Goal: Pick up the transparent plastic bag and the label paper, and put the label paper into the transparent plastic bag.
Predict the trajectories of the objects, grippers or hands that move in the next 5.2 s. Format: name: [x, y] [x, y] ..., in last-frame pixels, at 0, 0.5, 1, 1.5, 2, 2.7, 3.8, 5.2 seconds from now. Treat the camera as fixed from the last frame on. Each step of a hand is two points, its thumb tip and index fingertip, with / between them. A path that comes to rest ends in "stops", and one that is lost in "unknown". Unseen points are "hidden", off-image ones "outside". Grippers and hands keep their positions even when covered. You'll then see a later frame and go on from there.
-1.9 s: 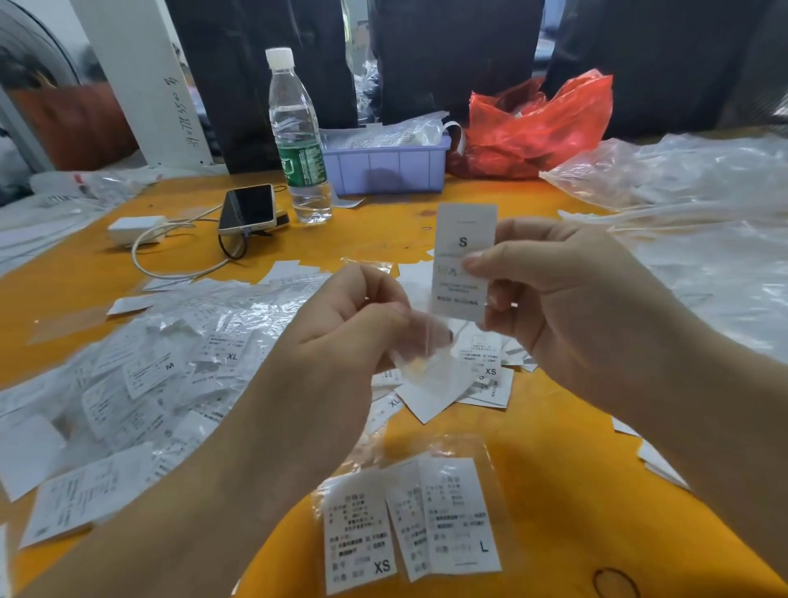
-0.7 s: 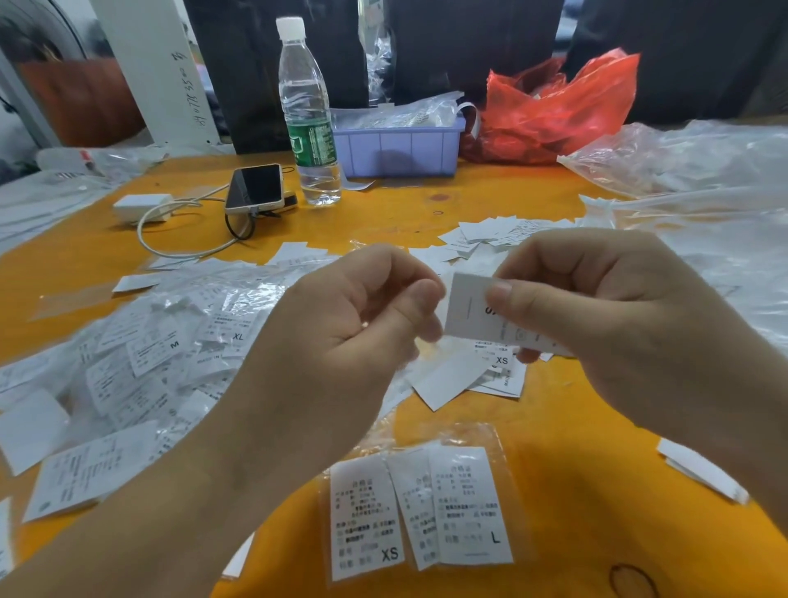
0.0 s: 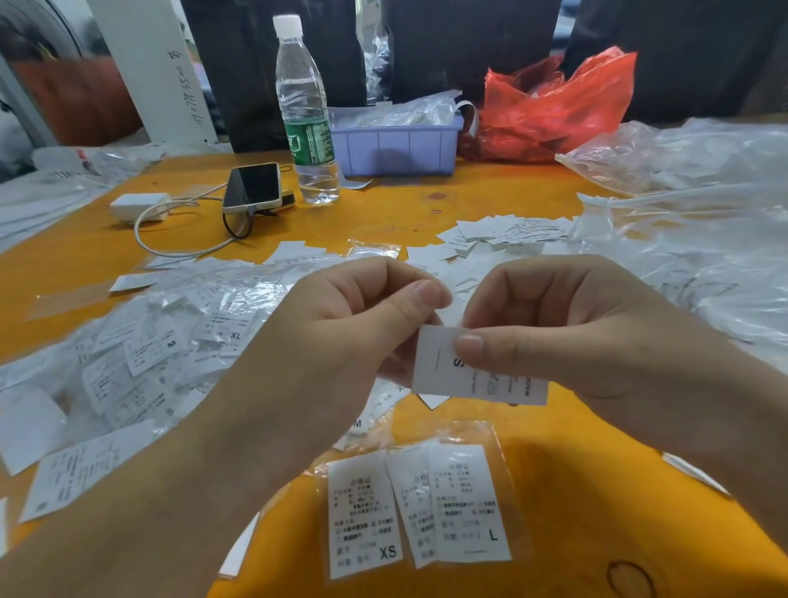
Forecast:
white S label: [480, 366] [491, 349] [522, 277] [508, 295] [494, 324] [467, 305] [408, 335] hidden
small clear plastic bag: [416, 335] [401, 348] [415, 332] [419, 333] [410, 332] [402, 312] [407, 328] hidden
left hand: [455, 284]/[459, 310] [448, 321]/[469, 330] [434, 308]/[443, 312] [440, 310]/[446, 323] [464, 301]/[449, 321] [420, 291]/[430, 302] [448, 334]/[441, 291] [431, 333]/[420, 303]
right hand: [461, 356]/[464, 361] [470, 343]/[477, 331] [506, 259]/[521, 254] [496, 277]/[511, 279] [476, 311]/[477, 301] [487, 283]/[476, 303] [475, 327]/[432, 332] [461, 338]/[462, 355]

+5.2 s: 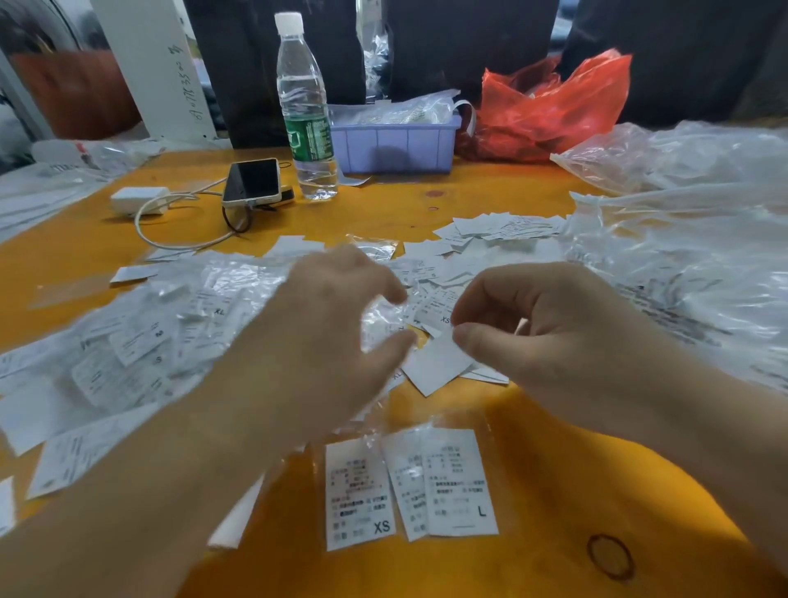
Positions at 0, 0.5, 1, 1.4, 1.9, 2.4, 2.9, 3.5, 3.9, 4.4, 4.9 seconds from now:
white XS label: [437, 363] [462, 361] hidden hidden hidden [559, 300] [369, 311] [364, 342] [385, 379] [374, 325] [407, 306]
small clear plastic bag: hidden hidden hidden hidden hidden [596, 293] [442, 350] [461, 347] [472, 351] [428, 262] [435, 256]
large printed clear plastic bag: [689, 277] [689, 277] outside outside outside [648, 264] stops
left hand: [425, 321]/[415, 294] [437, 363]/[433, 372] [493, 326]/[505, 321] [648, 353]/[630, 377] [729, 318]/[683, 335] [613, 292]/[569, 304] [453, 311]/[414, 328] [417, 260]/[413, 309] [453, 325]/[446, 324] [409, 253]/[409, 273] [422, 240]/[417, 275]

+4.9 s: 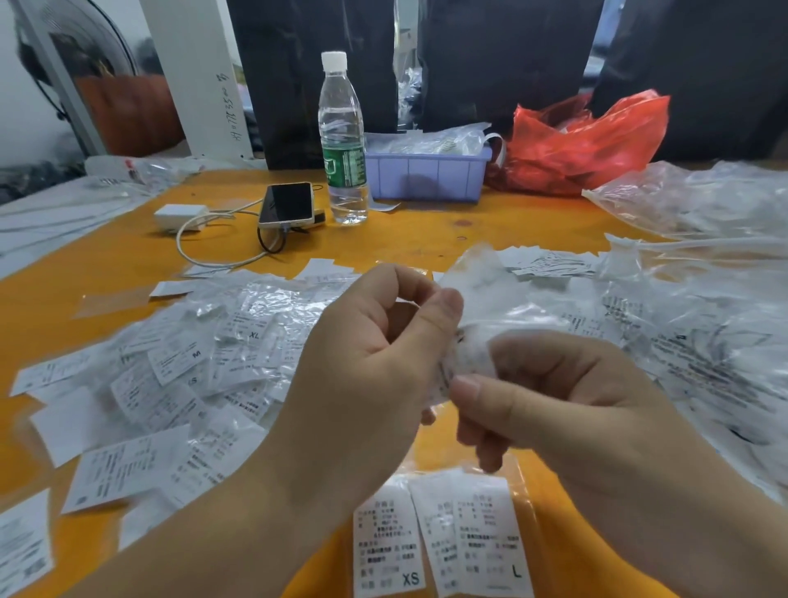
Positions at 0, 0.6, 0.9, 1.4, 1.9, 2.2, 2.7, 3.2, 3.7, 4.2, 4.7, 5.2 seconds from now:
white XS label: [463, 364] [501, 350] [500, 358] [514, 355] [491, 367] [482, 393] [485, 374] [501, 381] [502, 391] [496, 401] [494, 391] [481, 392]
small clear plastic bag: [480, 302] [457, 297] [454, 296] [430, 302] [406, 285] [411, 290] [426, 291] [424, 298] [431, 288] [436, 291] [428, 286] [430, 296]
left hand: [468, 286]/[460, 319] [446, 292]/[444, 306] [427, 293]/[434, 301] [463, 321]/[440, 277] [441, 295]/[435, 264] [453, 306]/[443, 276] [474, 344]/[491, 334] [445, 324]/[461, 316] [458, 324]/[463, 314] [465, 325]/[460, 315] [454, 322]/[452, 309] [460, 330]/[456, 317]
right hand: [448, 400]/[444, 417] [510, 364]/[546, 393] [511, 376]/[526, 396] [526, 371]/[539, 391] [508, 376]/[508, 379] [493, 394]/[479, 353] [501, 371]/[475, 364] [499, 384]/[515, 312] [501, 395]/[505, 331] [494, 410]/[488, 332] [494, 401]/[480, 311] [478, 397]/[476, 299]

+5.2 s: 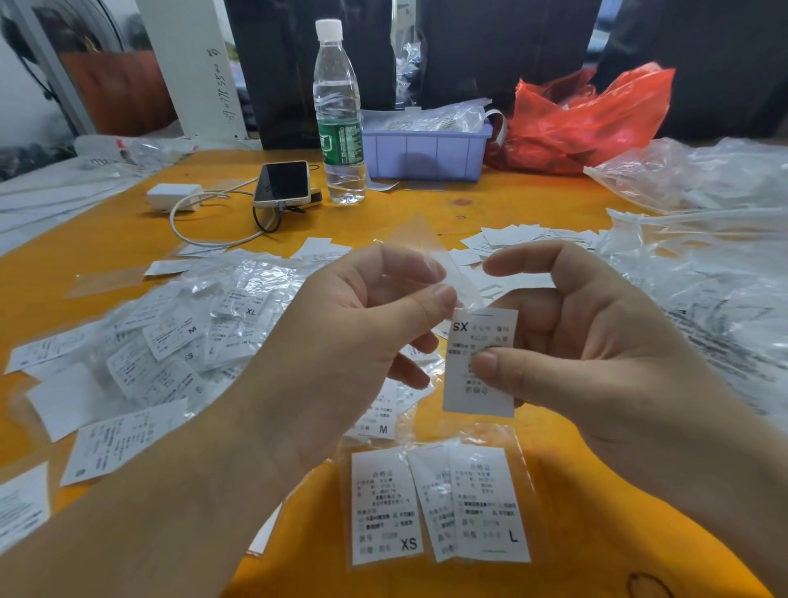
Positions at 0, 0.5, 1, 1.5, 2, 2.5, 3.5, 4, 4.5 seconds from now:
white XS label: [480, 361] [477, 359] [469, 366] [469, 381] [491, 377] [501, 326] [514, 313] [515, 312] [504, 324]
small clear plastic bag: [428, 265] [429, 259] [439, 270] [462, 272] [424, 257] [398, 253] [418, 242] [405, 232] [425, 237]
left hand: [459, 298]/[455, 287] [467, 303]/[466, 308] [491, 313]/[483, 323] [496, 337]/[507, 346] [492, 319]/[498, 330] [449, 304]/[479, 336] [444, 271]/[449, 278] [442, 250]/[434, 258] [465, 264]/[465, 280]
right hand: [477, 366]/[476, 267] [478, 367]/[487, 266] [467, 369]/[479, 258] [460, 371]/[469, 268] [476, 352]/[463, 350] [504, 323]/[489, 329] [488, 315]/[497, 316] [513, 316]/[495, 305] [502, 331]/[482, 326]

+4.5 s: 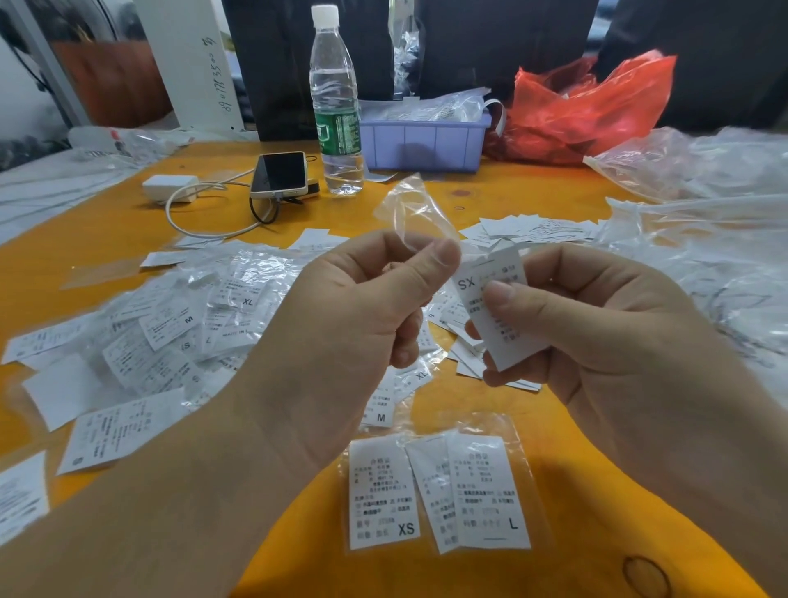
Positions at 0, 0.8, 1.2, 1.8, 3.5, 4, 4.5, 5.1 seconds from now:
white XS label: [501, 308] [491, 318] [491, 323] [490, 325] [434, 490] [432, 477] [430, 464] [468, 348]
small clear plastic bag: [421, 222] [341, 467] [372, 458] [374, 420] [369, 440] [347, 444] [391, 354] [401, 376]
left hand: [462, 249]/[462, 265] [446, 280]/[446, 287] [411, 397]/[403, 375] [424, 352]/[391, 364] [408, 377]/[373, 385] [387, 383]/[368, 394] [412, 288]/[395, 285] [478, 296]/[448, 286]
right hand: [499, 315]/[479, 311] [488, 315]/[484, 332] [471, 310]/[477, 334] [485, 319]/[482, 339] [395, 486]/[409, 465] unknown

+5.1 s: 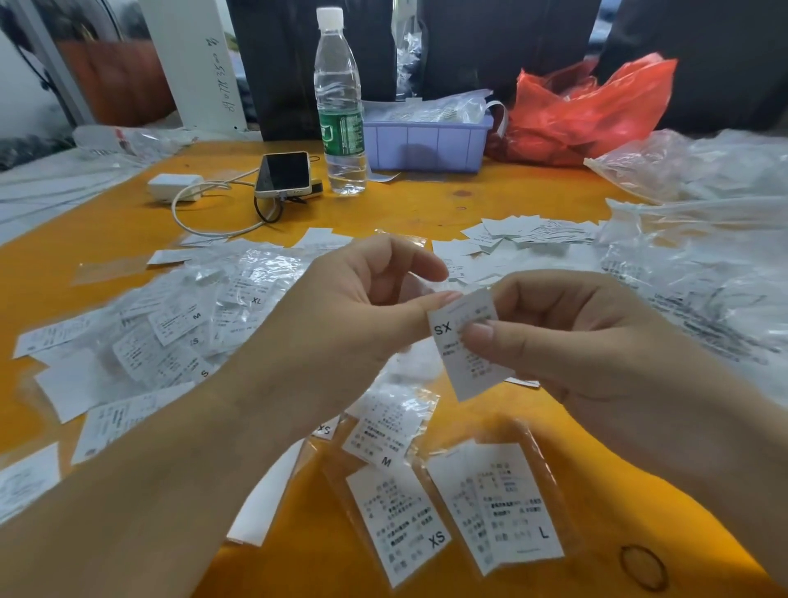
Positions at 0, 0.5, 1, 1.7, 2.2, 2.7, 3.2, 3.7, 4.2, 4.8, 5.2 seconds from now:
white XS label: [472, 343] [489, 329] [479, 335] [471, 343] [540, 260] [523, 269] [528, 270] [534, 272] [553, 290] [529, 332] [539, 306]
small clear plastic bag: [406, 370] [396, 350] [419, 315] [428, 287] [462, 301] [499, 364] [476, 373] [454, 359] [434, 345] [432, 364] [434, 366]
left hand: [481, 292]/[452, 284] [433, 411]/[425, 300] [436, 249]/[459, 319] [446, 266]/[429, 287] [476, 312]/[458, 314] [514, 365]/[498, 362] [491, 318]/[494, 349] [485, 285]/[486, 343] [469, 278]/[473, 326] [485, 296]/[487, 346] [490, 306]/[486, 346]
right hand: [470, 346]/[463, 361] [496, 329]/[499, 348] [480, 333]/[478, 349] [480, 345]/[480, 353] [536, 242]/[530, 260] [516, 261]/[529, 264] [505, 285]/[517, 276] [513, 289]/[517, 285] [529, 285]/[493, 283] [500, 315]/[488, 347] [518, 290]/[498, 317]

